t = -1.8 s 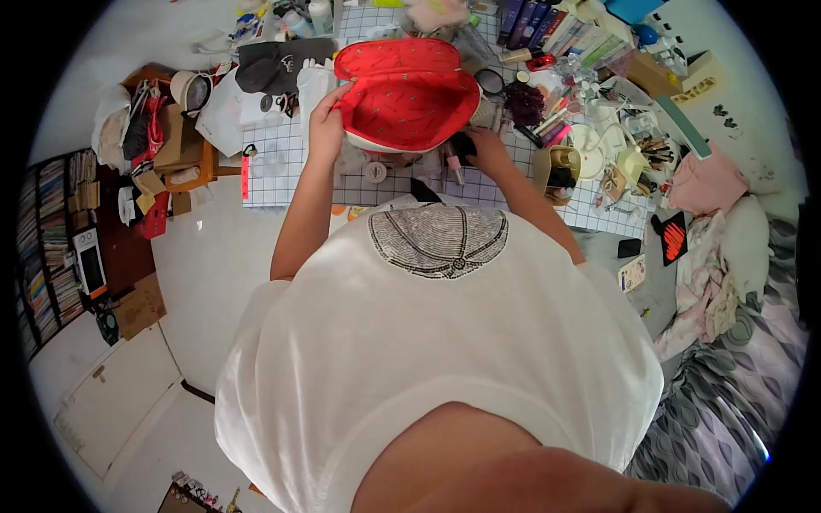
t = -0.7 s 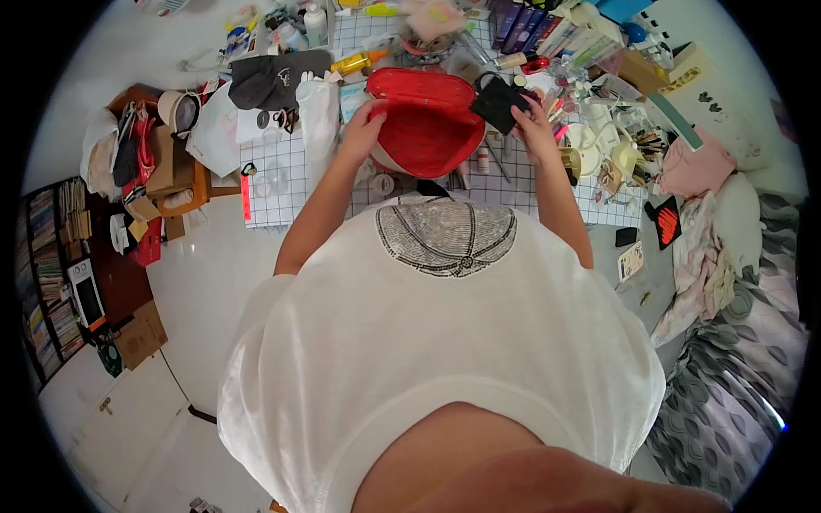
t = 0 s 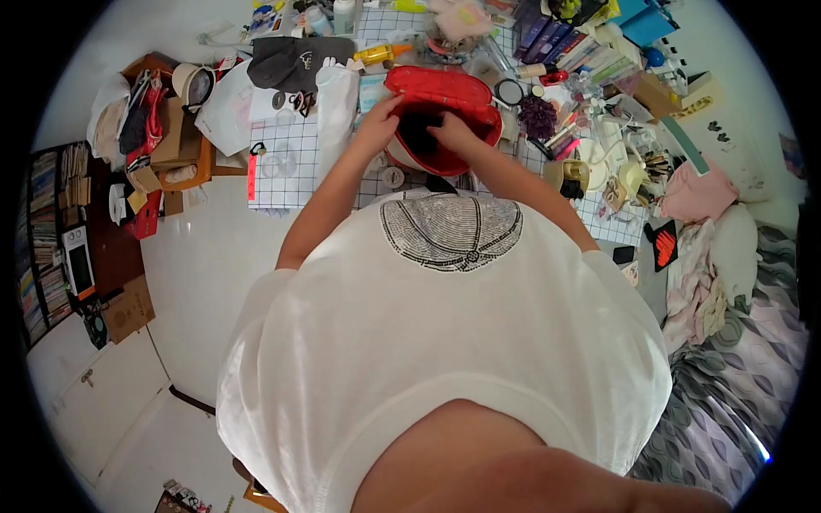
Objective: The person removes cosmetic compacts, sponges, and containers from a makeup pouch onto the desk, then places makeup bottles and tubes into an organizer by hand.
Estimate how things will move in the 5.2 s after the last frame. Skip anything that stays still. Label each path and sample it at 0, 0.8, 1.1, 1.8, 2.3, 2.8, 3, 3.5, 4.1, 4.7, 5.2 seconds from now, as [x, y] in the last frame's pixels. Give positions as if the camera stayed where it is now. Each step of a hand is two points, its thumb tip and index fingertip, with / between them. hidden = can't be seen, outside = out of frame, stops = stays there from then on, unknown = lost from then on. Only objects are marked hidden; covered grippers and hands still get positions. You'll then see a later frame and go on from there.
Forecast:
red and white Hello Kitty makeup pouch: [443, 124] [442, 126] [443, 124] [397, 104] [395, 88] [378, 78] [379, 81] [377, 91] [386, 99] [382, 93] [382, 93]
flat black case: [418, 132] [412, 134] [414, 134] [377, 123] [383, 99] [365, 88] [365, 93] [364, 100] [374, 119] stops
small round pink puff: hidden hidden hidden hidden hidden hidden [460, 71] [463, 83] [463, 97] stops
left hand: [393, 118]/[403, 94] [400, 125]/[406, 98] [399, 125]/[408, 105] [345, 117]/[349, 95] [346, 103]/[352, 81] [329, 100]/[335, 74] [328, 103]/[334, 78] [327, 111]/[336, 85] [353, 117]/[356, 93] [426, 102]/[432, 90] [437, 89]/[460, 101]
right hand: [427, 131]/[434, 118] [415, 139]/[417, 122] [428, 137]/[427, 117] [494, 122]/[495, 115] [472, 122]/[472, 112] [444, 139]/[432, 113] [458, 136]/[450, 111] [474, 137]/[475, 112] [484, 93]/[489, 94] [495, 77]/[488, 79] [457, 112]/[461, 99]

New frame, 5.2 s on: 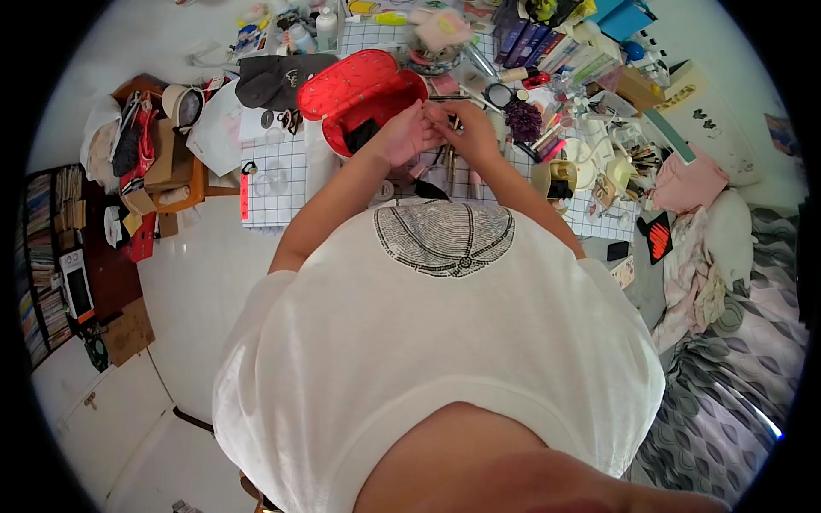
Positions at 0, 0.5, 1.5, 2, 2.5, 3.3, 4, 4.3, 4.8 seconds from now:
square brown compact: [431, 133] [431, 133] hidden hidden [432, 136] [397, 111] [389, 124] [381, 128] [365, 144]
left hand: [420, 100]/[443, 110] [419, 139]/[426, 124] [400, 141]/[409, 125] [393, 141]/[402, 127] [394, 138]/[406, 125] [393, 121]/[382, 106] [335, 140]/[334, 122] [337, 146]/[337, 124] [338, 151]/[339, 125]
right hand: [441, 121]/[444, 109] [481, 120]/[486, 116] [435, 144]/[426, 123] [436, 145]/[427, 129] [444, 150]/[440, 120] [415, 114]/[415, 110] [402, 124]/[406, 107] [395, 127]/[396, 109] [384, 146]/[384, 130]

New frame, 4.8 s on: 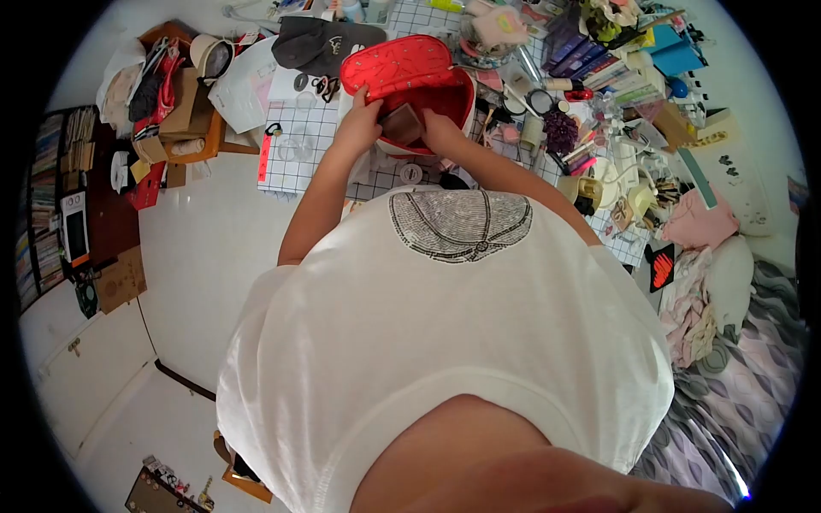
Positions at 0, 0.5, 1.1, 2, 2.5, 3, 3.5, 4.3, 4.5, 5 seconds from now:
red and white Hello Kitty makeup pouch: [413, 99] [412, 99] [417, 94] [414, 89] [410, 90] [409, 91] [408, 86] stops
left hand: [374, 128]/[380, 101] [374, 124]/[382, 101] [384, 114]/[386, 96] [448, 111]/[460, 95] [433, 99]/[447, 83] [427, 92]/[441, 78] [439, 96]/[449, 84] [425, 94]/[435, 80] stops
right hand: [421, 131]/[423, 114] [410, 141]/[414, 124] [421, 125]/[420, 110] [507, 126]/[508, 124] [477, 127]/[477, 118] [503, 115]/[508, 103] [500, 109]/[516, 87] [488, 102]/[493, 84] [477, 87]/[488, 74] [466, 94]/[490, 74]

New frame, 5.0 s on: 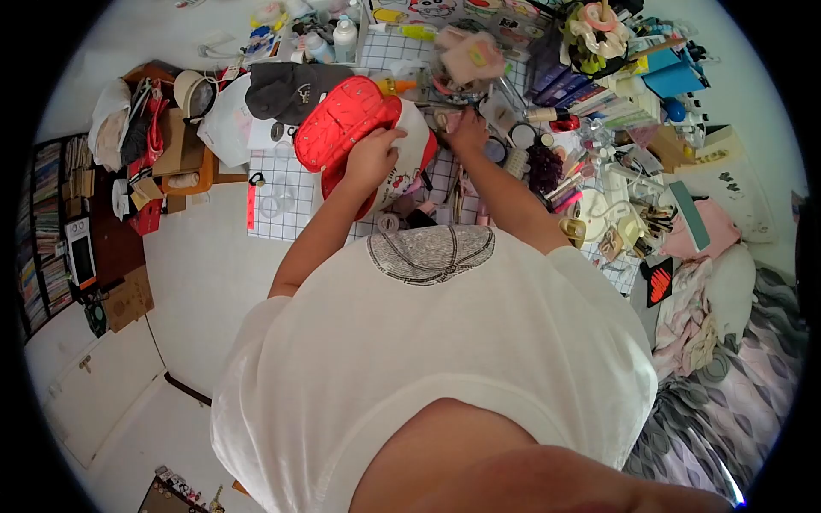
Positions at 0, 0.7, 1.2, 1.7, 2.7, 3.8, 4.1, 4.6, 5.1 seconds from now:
red and white Hello Kitty makeup pouch: [368, 142] [367, 149] [358, 167] [367, 160] [370, 148] [364, 148] [363, 147] [369, 147] [375, 157]
round beige compact: hidden [481, 130] [421, 155] [374, 179] hidden hidden hidden hidden hidden
pink rounded square case: hidden hidden hidden hidden [401, 185] [400, 184] [396, 189] [415, 188] [467, 160]
rectangular pink blush compact: [453, 122] [477, 130] [496, 137] stops
left hand: [393, 151]/[403, 136] [400, 157]/[409, 143] [419, 185]/[410, 136] [374, 196]/[373, 160] [362, 159]/[353, 156] [348, 167]/[342, 164] [346, 169]/[341, 164] [355, 171]/[351, 166] [383, 198]/[380, 191]
right hand: [442, 134]/[467, 110] [464, 144]/[494, 117] [421, 173]/[426, 129] [405, 184]/[401, 172] [439, 189]/[438, 169] [421, 186]/[410, 173] [422, 189]/[408, 183] [436, 182]/[428, 172] [500, 154]/[491, 150]

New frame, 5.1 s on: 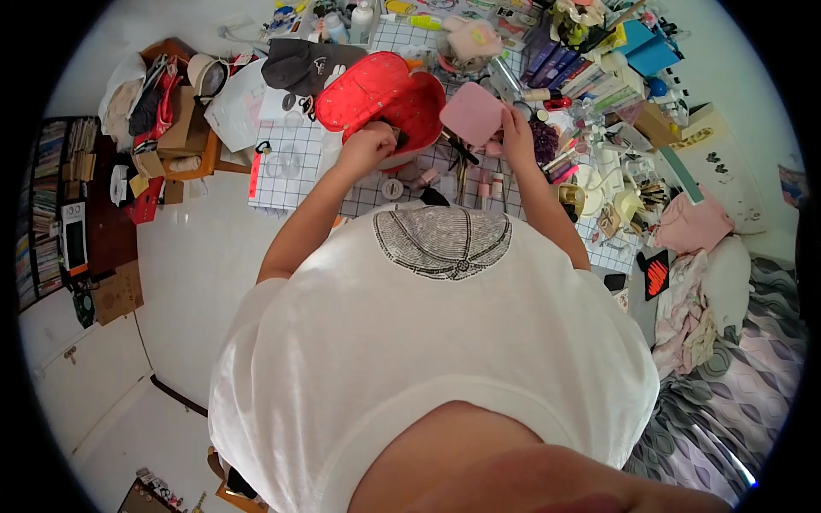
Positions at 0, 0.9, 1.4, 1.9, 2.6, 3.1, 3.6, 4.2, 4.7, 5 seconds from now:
red and white Hello Kitty makeup pouch: [387, 109] [383, 111] [387, 111] [385, 111] [393, 109] [398, 67] [393, 96] [406, 113] stops
round beige compact: hidden [369, 143] hidden hidden hidden hidden hidden [387, 135] [383, 135] [380, 136]
pink rounded square case: [472, 114] [393, 119] [380, 133] [381, 141] [381, 129] [377, 85] [377, 112] [427, 122] [436, 124] [434, 129]
left hand: [392, 150]/[390, 143] [348, 122]/[342, 107] [355, 140]/[359, 122] [355, 142]/[360, 121] [354, 130]/[361, 116] [344, 74]/[354, 61] [350, 95]/[359, 80] [366, 120]/[372, 112] [423, 134]/[438, 115] [425, 140]/[428, 119]
right hand: [502, 109]/[494, 109] [408, 121]/[414, 103] [398, 137]/[399, 121] [390, 144]/[395, 124] [452, 102]/[454, 90] [453, 72]/[464, 60] [437, 110]/[445, 97] [457, 129]/[462, 117] [502, 148]/[499, 145] [526, 169]/[524, 165]

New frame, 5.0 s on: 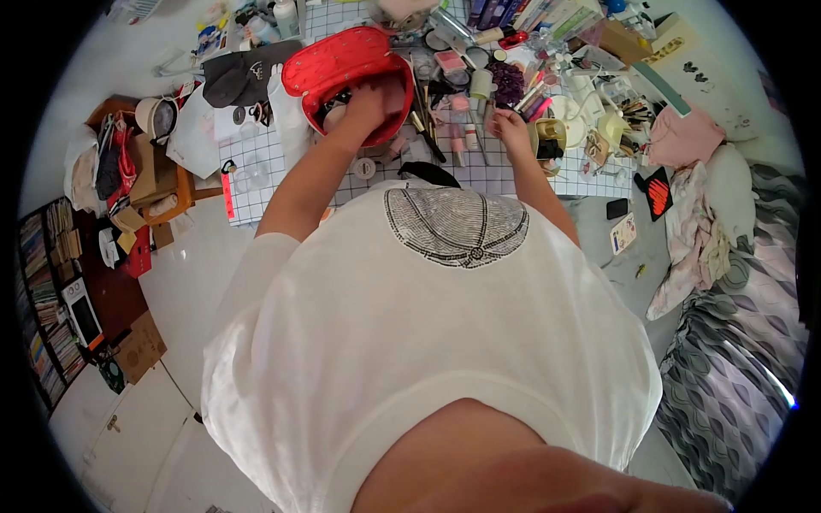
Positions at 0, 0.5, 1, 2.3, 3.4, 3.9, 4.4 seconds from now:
round clear powder jar: hidden hidden hidden hidden [389, 87] [365, 107] [380, 100]
left hand: [383, 111]/[380, 89] [371, 124]/[360, 96] [363, 126]/[356, 115] [311, 115]/[312, 98] [386, 92]/[380, 83] [376, 124]/[354, 94] [384, 113]/[370, 94]
right hand: [495, 113]/[493, 110] [489, 120]/[486, 116] [485, 120]/[482, 117] [443, 90]/[454, 67] [393, 85]/[391, 85] [425, 78]/[420, 77] [475, 74]/[474, 73]

